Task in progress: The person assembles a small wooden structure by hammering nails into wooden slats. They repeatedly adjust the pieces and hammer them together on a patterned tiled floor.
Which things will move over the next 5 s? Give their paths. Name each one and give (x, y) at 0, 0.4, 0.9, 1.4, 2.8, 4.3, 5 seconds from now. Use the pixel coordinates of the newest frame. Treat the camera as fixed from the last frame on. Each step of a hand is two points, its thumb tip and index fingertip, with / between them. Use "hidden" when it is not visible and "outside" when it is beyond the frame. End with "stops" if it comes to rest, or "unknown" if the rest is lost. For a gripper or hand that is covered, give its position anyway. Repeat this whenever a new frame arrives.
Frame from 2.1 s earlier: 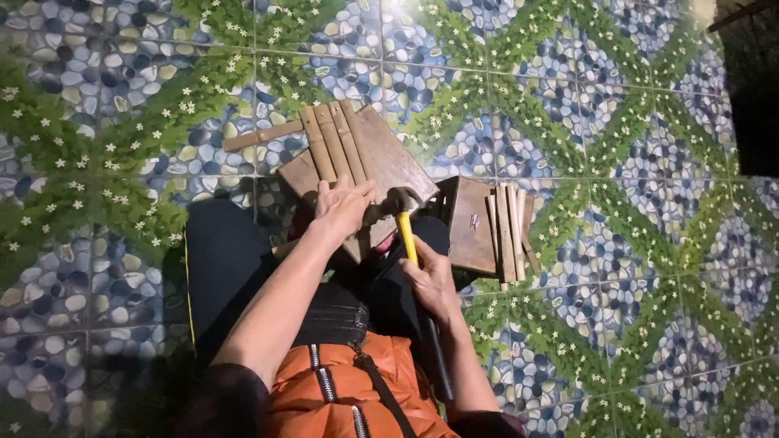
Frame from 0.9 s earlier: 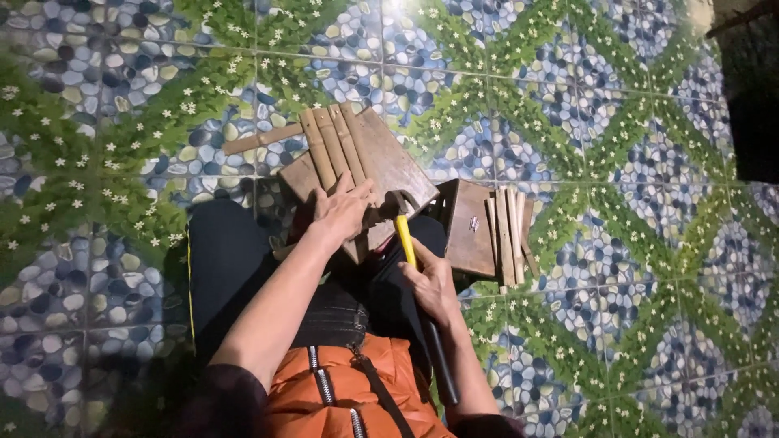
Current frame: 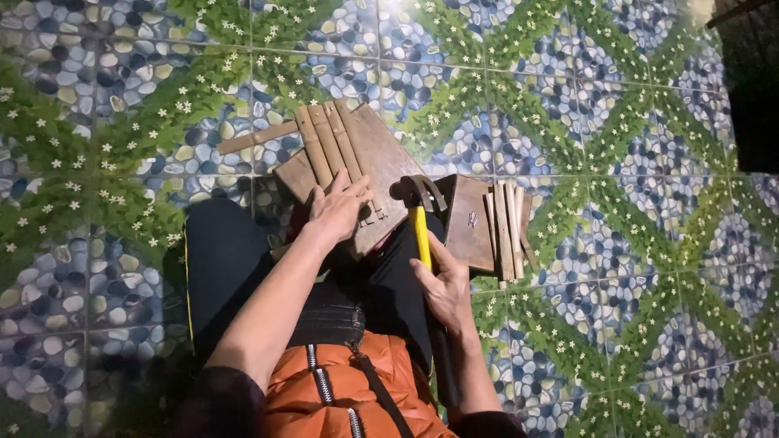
claw hammer with yellow and black handle: (426, 264) (414, 266) (410, 267) (410, 269) (434, 252) (441, 247) (445, 250)
left hand: (348, 215)/(371, 198) (351, 215)/(373, 198) (353, 219)/(374, 197) (349, 219)/(373, 197) (348, 217)/(373, 197) (365, 221)/(376, 192) (362, 221)/(376, 195)
right hand: (412, 263)/(422, 233) (399, 262)/(405, 233) (395, 261)/(400, 235) (397, 263)/(401, 238) (415, 253)/(423, 226) (424, 249)/(423, 226) (430, 250)/(431, 224)

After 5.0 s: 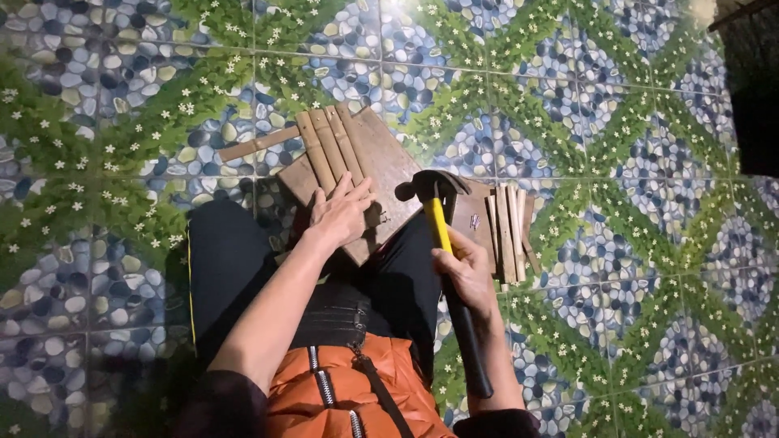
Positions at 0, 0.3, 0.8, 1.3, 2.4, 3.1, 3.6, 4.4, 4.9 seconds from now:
claw hammer with yellow and black handle: (447, 253) (432, 262) (436, 263) (427, 262) (414, 273) (417, 272) (414, 274) (425, 266) (429, 265)
left hand: (364, 223)/(377, 197) (361, 223)/(377, 197) (363, 213)/(378, 192) (357, 221)/(377, 197) (347, 224)/(375, 199) (348, 222)/(376, 198) (354, 222)/(377, 198) (358, 225)/(379, 196) (361, 225)/(377, 198)
right hand: (431, 253)/(433, 227) (416, 264)/(416, 239) (421, 263)/(425, 244) (417, 261)/(418, 243) (401, 269)/(406, 241) (402, 266)/(405, 240) (399, 270)/(403, 242) (411, 266)/(418, 233) (414, 265)/(420, 235)

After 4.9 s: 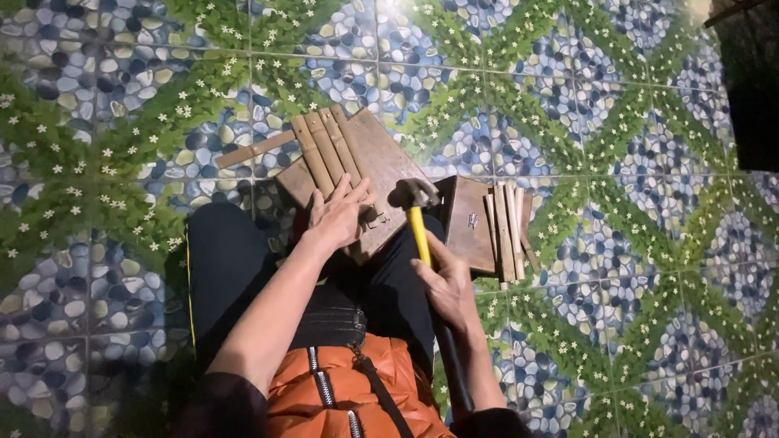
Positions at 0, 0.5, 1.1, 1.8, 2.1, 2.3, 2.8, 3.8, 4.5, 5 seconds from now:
claw hammer with yellow and black handle: (426, 264) (418, 265) (424, 262) (430, 261) (413, 270) (427, 266) (420, 266) (411, 271) stops
right hand: (411, 264)/(417, 234) (403, 264)/(408, 233) (410, 262)/(415, 233) (416, 259)/(424, 229) (399, 265)/(404, 235) (414, 263)/(419, 232) (406, 264)/(411, 236) (399, 267)/(402, 240) (403, 265)/(408, 237) (400, 269)/(404, 242)

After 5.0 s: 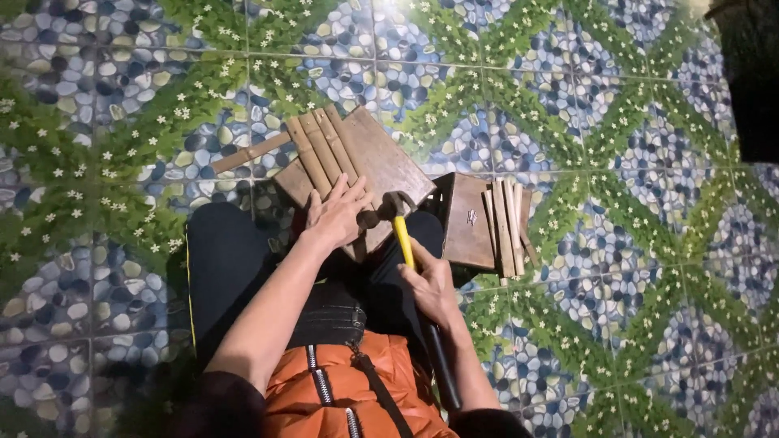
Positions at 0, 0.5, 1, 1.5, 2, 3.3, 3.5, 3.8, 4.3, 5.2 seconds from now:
claw hammer with yellow and black handle: (411, 270) (410, 271) (413, 269) (426, 260) (435, 258) (420, 266) (416, 269) (426, 265) (426, 263) (414, 267)
right hand: (398, 266)/(401, 239) (397, 264)/(400, 239) (404, 267)/(412, 241) (414, 256)/(422, 230) (421, 254)/(428, 227) (407, 262)/(415, 236) (401, 267)/(405, 238) (415, 261)/(422, 232) (413, 261)/(421, 231) (400, 264)/(405, 235)

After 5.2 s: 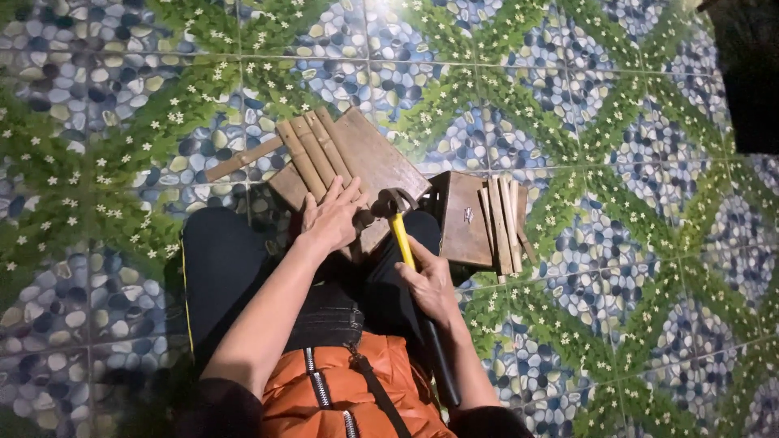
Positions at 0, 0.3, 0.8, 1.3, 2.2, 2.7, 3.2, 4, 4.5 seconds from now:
claw hammer with yellow and black handle: (410, 268) (419, 264) (422, 264) (425, 254) (407, 222) (396, 212) (416, 179) stops
nailed bamboo slat frame: (321, 164) (321, 164) (322, 165) (324, 166) (324, 181) (298, 153) (299, 173) (349, 238) (345, 240)
left hand: (344, 226)/(365, 198) (345, 228)/(365, 199) (347, 225)/(368, 198) (359, 230)/(360, 188) (334, 247)/(332, 243) (333, 248)/(326, 246) (364, 259)/(353, 257) (268, 238)/(250, 209) (261, 238)/(252, 221)
right hand: (396, 265)/(400, 236) (406, 261)/(413, 232) (404, 264)/(414, 232) (411, 252)/(418, 229) (390, 211)/(400, 187) (372, 207)/(388, 185) (362, 235)/(365, 220) (442, 240)/(442, 221) (465, 230)/(427, 216)

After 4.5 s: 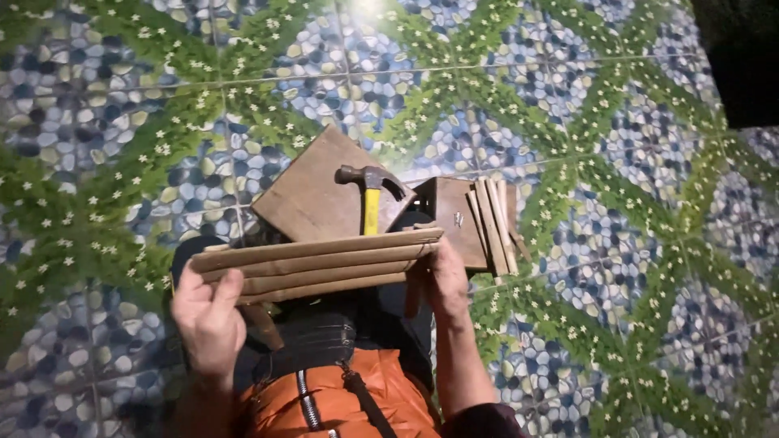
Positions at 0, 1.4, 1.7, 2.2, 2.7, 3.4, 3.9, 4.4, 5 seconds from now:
nailed bamboo slat frame: (319, 265) (360, 273) (353, 257) (333, 257) (342, 260) (407, 259) (352, 260) (334, 279) (331, 246)
left hand: (235, 272)/(225, 256) (294, 341)/(298, 327) (273, 306)/(276, 307) (237, 289)/(227, 259) (242, 276)/(244, 247) (343, 311)/(321, 236) (287, 272)/(262, 228) (269, 249)/(257, 255) (261, 267)/(247, 275)
right hand: (436, 243)/(401, 231) (472, 207)/(429, 197) (447, 221)/(430, 187) (446, 238)/(425, 209) (437, 249)/(427, 215) (488, 239)/(483, 207) (439, 254)/(436, 230) (412, 241)/(394, 232) (418, 235)/(408, 207)

